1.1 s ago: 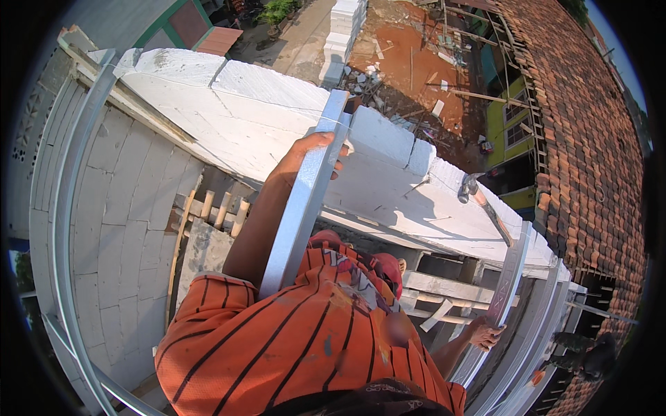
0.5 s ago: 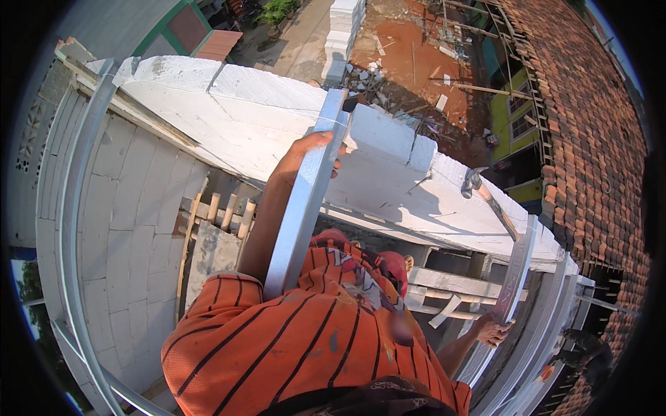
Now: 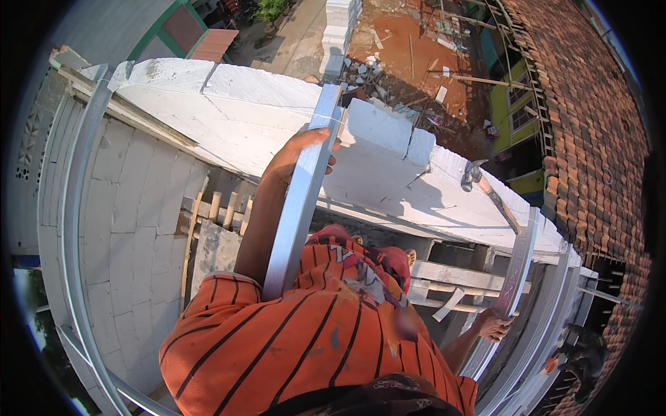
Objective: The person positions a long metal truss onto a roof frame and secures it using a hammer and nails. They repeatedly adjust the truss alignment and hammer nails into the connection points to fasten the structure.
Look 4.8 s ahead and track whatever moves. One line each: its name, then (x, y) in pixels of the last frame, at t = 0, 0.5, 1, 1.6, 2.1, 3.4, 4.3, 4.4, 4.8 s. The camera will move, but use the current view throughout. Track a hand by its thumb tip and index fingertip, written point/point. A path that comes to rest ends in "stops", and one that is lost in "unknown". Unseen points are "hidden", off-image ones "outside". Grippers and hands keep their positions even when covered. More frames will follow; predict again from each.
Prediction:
bundle of dark tie wire: hidden hidden hidden hidden hidden (614, 320) (591, 318) (593, 325) (595, 344)
left hand: (325, 129)/(332, 134) (321, 135)/(334, 135) (321, 137)/(327, 138) (303, 123)/(320, 128) (299, 123)/(311, 124) (440, 137)/(418, 101) (487, 249)/(490, 247) (490, 247)/(493, 246) (557, 263)/(562, 254)
right hand: (500, 311)/(513, 317) (502, 307)/(514, 315) (500, 308)/(514, 316) (489, 311)/(509, 317) (488, 314)/(507, 317) (582, 347)/(579, 344) (591, 320)/(590, 312) (590, 329)/(588, 321) (568, 353)/(567, 347)

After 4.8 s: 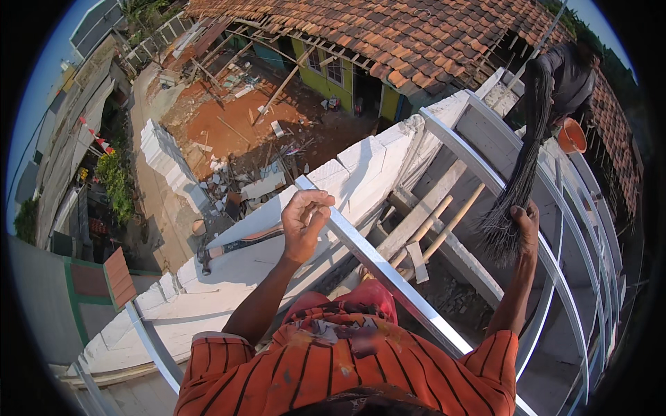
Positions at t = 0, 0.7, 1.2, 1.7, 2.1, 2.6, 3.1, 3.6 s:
bundle of dark tie wire: (526, 161) (297, 253) (327, 264) (312, 256) (341, 284) (349, 289) (288, 298) (265, 302)
orange plastic bucket: (571, 136) (571, 136) (571, 136) (571, 136) (537, 108) (540, 138) (501, 299) (320, 325)
left hand: (326, 213)/(325, 196) (346, 276)/(340, 268) (326, 279)/(324, 269) (320, 271)/(317, 263) (326, 296)/(326, 280) (332, 309)/(328, 287) (291, 307)/(289, 293) (271, 317)/(269, 311)
right hand: (513, 205)/(509, 197) (436, 317)/(451, 293) (540, 189)/(541, 182) (554, 142)/(554, 140) (557, 115)/(559, 119) (571, 114)/(566, 109) (604, 329)/(598, 283) (344, 335)/(345, 333)

